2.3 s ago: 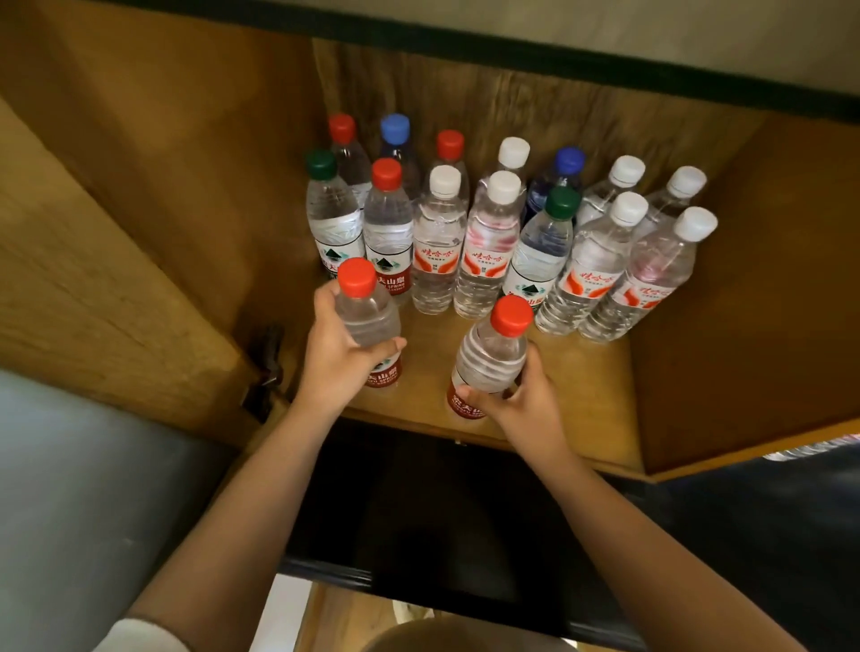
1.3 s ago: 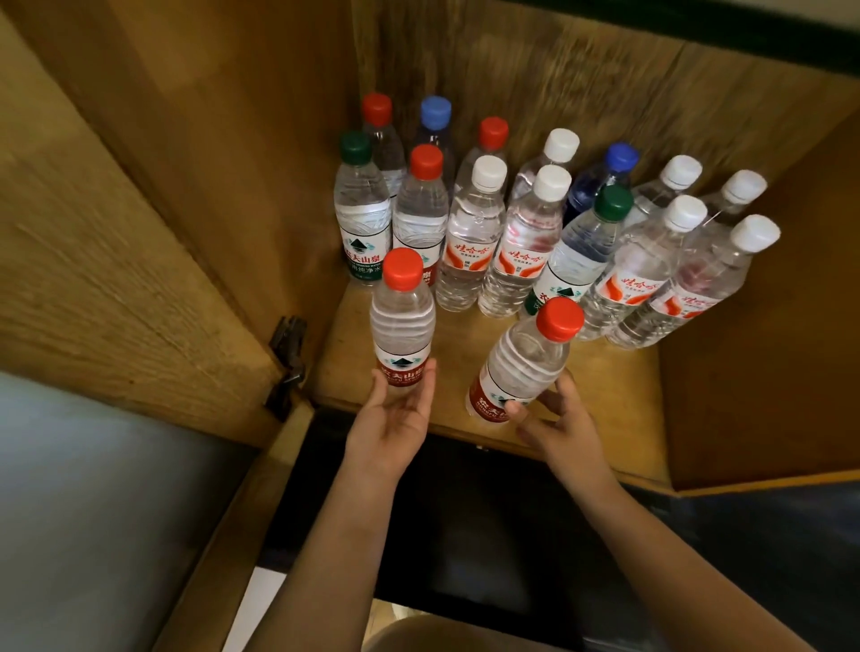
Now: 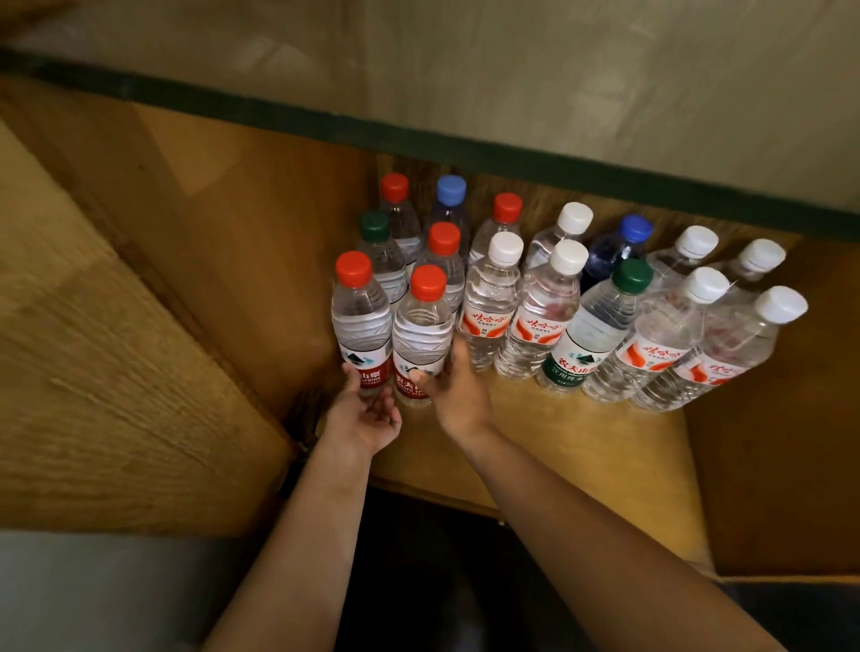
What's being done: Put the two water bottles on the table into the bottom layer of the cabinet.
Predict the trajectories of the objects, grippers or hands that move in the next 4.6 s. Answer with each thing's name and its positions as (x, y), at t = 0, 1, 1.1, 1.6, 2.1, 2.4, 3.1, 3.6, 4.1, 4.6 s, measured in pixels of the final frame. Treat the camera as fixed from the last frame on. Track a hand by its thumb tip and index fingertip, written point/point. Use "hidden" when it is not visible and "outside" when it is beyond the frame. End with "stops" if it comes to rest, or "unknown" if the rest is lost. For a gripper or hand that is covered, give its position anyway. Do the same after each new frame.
red-capped water bottle with red and white label: hidden hidden hidden hidden (848, 408) (848, 408) (853, 408) outside outside outside
left hand: (354, 355)/(388, 382) (354, 355)/(387, 382) (361, 360)/(393, 381) (497, 480)/(511, 480) outside outside/(844, 467) outside outside outside outside
right hand: (409, 370)/(436, 321) (415, 368)/(441, 335) (413, 371)/(440, 336) (566, 511)/(566, 494) outside outside outside outside outside outside

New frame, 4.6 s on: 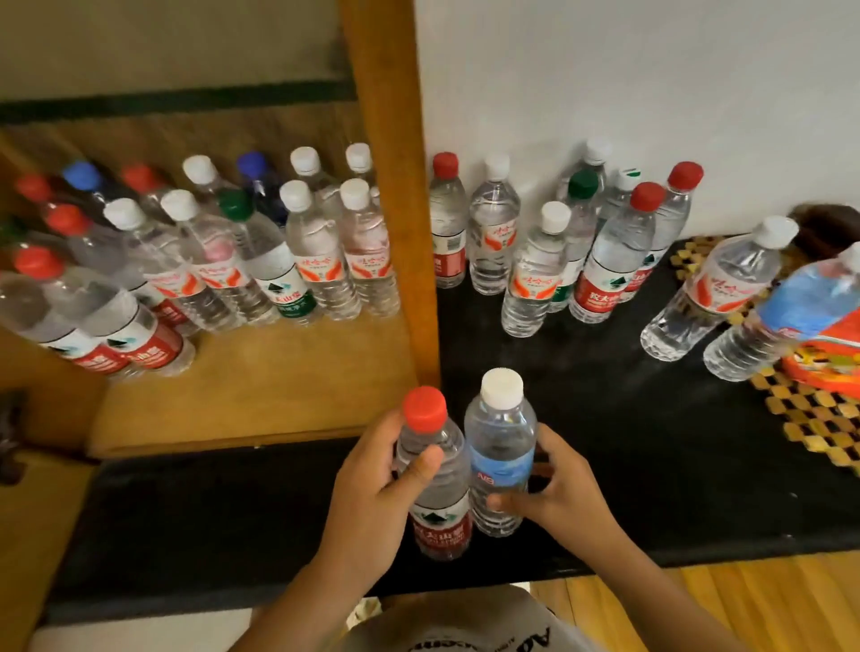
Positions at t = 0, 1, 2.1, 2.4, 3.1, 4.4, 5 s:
red-capped water bottle with red and white label: (434, 475) (147, 353) (188, 328) (177, 314) (179, 305) (169, 316) (169, 316)
white-capped water bottle with blue label: (500, 454) (242, 366) (234, 340) (221, 316) (220, 303) (212, 303) (212, 303)
left hand: (446, 447)/(443, 404) (145, 331)/(149, 299) (214, 366)/(183, 349) (206, 350)/(179, 353) (207, 345)/(182, 348) (512, 463)/(526, 452) (572, 275)/(505, 231)
right hand: (485, 494)/(498, 428) (235, 407)/(252, 344) (239, 382)/(262, 337) (224, 356)/(251, 317) (226, 340)/(254, 305) (591, 440)/(583, 417) (628, 299)/(655, 257)

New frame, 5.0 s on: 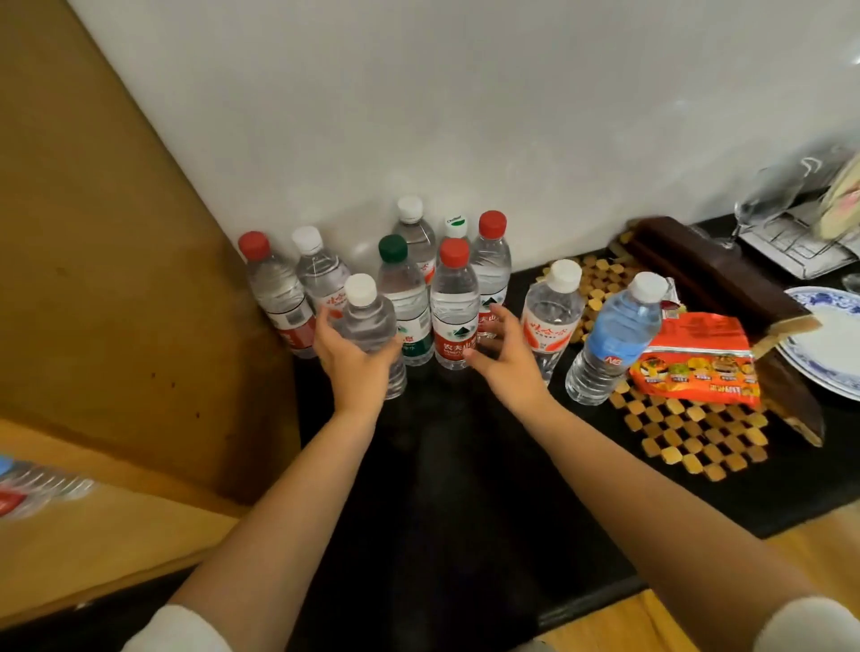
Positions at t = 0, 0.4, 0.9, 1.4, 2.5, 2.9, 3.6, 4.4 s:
white-capped water bottle with red and white label: (372, 337) (375, 335) (371, 362) (332, 479) outside outside (36, 486) (43, 429)
red-capped water bottle with red and white label: (454, 305) (454, 305) (452, 318) (414, 435) (105, 512) (102, 491) (124, 467) (122, 407)
left hand: (403, 338)/(330, 304) (406, 331)/(350, 291) (401, 365)/(350, 317) (379, 493)/(326, 430) (16, 552)/outside (42, 525)/(13, 457) (54, 511)/(89, 501) (55, 456)/(91, 444)
right hand: (461, 354)/(482, 306) (432, 310)/(467, 255) (438, 328)/(454, 282) (401, 456)/(407, 387) (63, 552)/(88, 464) (60, 523)/(94, 436) (100, 507)/(134, 436) (103, 438)/(143, 378)

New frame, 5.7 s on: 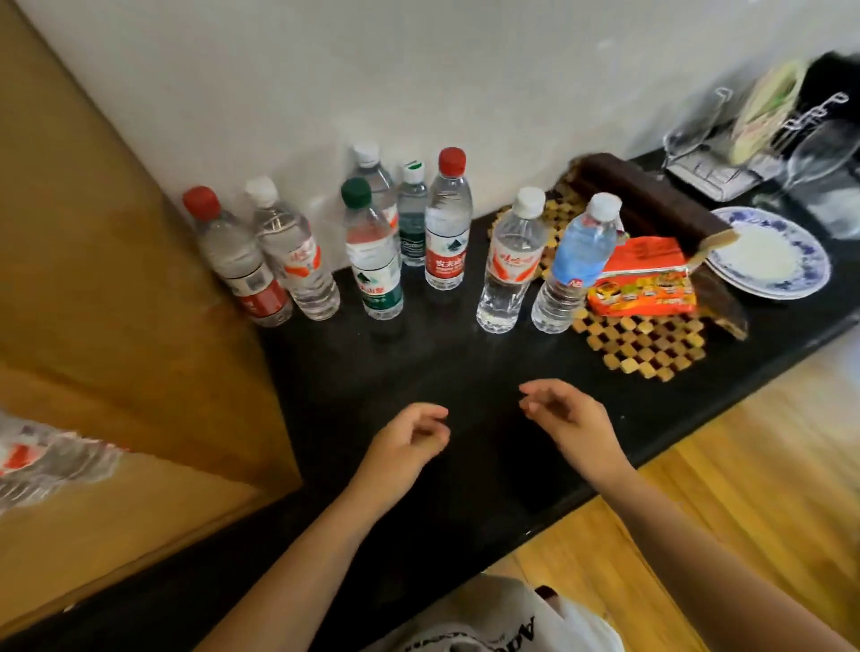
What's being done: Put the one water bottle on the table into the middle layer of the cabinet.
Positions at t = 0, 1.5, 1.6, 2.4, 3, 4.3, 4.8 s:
white-capped water bottle with red and white label: (512, 262) (449, 411) (415, 452) outside outside hidden hidden
white-capped water bottle with blue label: (578, 263) (509, 406) (482, 437) (142, 478) (167, 372) (115, 384) (115, 384)
left hand: (446, 433)/(450, 410) (468, 435)/(439, 349) (433, 483)/(400, 393) outside outside unknown
right hand: (528, 408)/(517, 391) (487, 438)/(504, 369) (456, 476)/(469, 402) (51, 550)/(90, 453) (99, 405)/(146, 338) unknown

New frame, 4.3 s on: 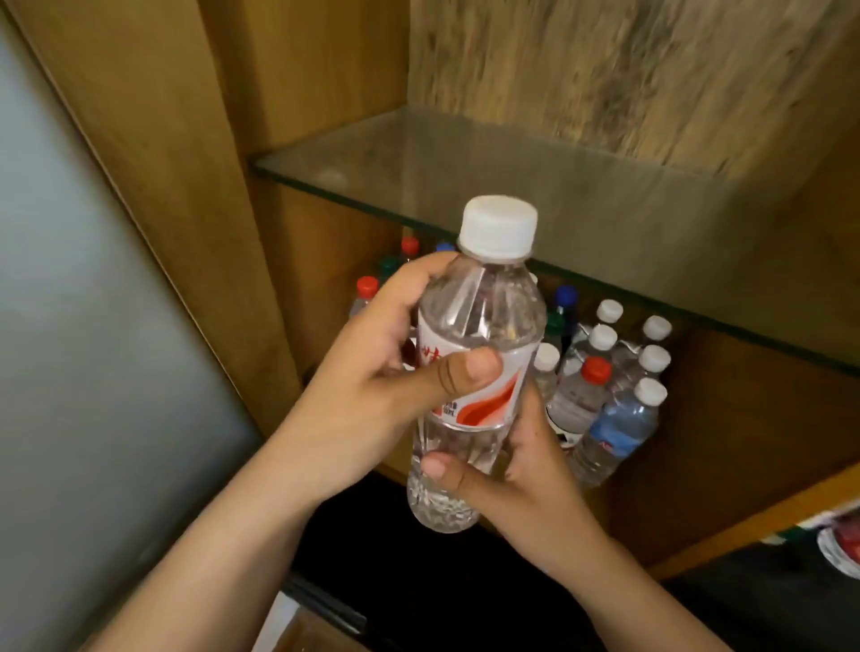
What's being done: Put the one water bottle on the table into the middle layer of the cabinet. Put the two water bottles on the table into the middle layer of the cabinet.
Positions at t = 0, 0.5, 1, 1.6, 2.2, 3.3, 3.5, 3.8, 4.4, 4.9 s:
white-capped water bottle with red and white label: (470, 370) outside outside outside outside stops
left hand: (492, 353)/(489, 268) outside (420, 131)/(423, 120) (434, 151)/(435, 148) (434, 151)/(435, 146) (428, 145)/(441, 122) (432, 177)/(451, 156) (575, 350)/(601, 349) (836, 649)/outside (858, 489)/(812, 440)
right hand: (420, 452)/(469, 328) (364, 77)/outside outside (384, 3)/outside (392, 6)/outside (405, 43)/(415, 13) (462, 110)/(447, 87) (666, 377)/(641, 357) outside outside

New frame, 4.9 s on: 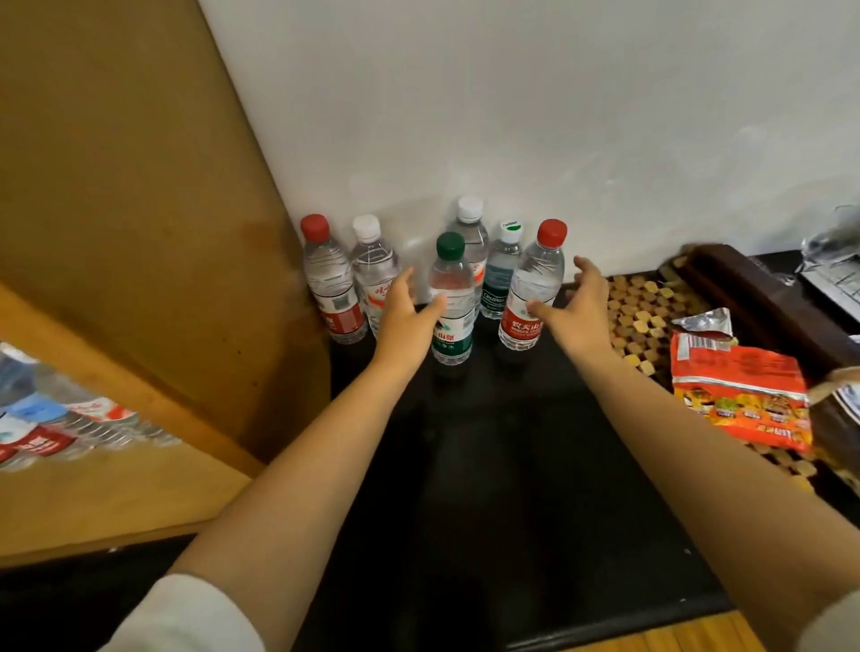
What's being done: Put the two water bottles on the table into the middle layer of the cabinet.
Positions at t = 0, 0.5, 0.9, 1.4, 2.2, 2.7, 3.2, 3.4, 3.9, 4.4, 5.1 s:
green-capped water bottle with green and white label: (451, 300) (449, 303) (444, 331) (436, 440) (402, 489) (92, 634) hidden hidden hidden outside outside
red-capped water bottle with red and white label: (532, 286) (534, 290) (535, 322) (507, 426) (472, 472) (257, 569) hidden hidden hidden outside outside
left hand: (445, 294)/(414, 265) (457, 278)/(441, 256) (453, 302)/(447, 279) (453, 430)/(444, 387) (427, 526)/(397, 457) outside/(96, 527) unknown
right hand: (525, 304)/(569, 261) (516, 277)/(537, 253) (516, 309)/(536, 284) (486, 433)/(500, 387) (440, 527)/(467, 452) outside/(198, 551) unknown

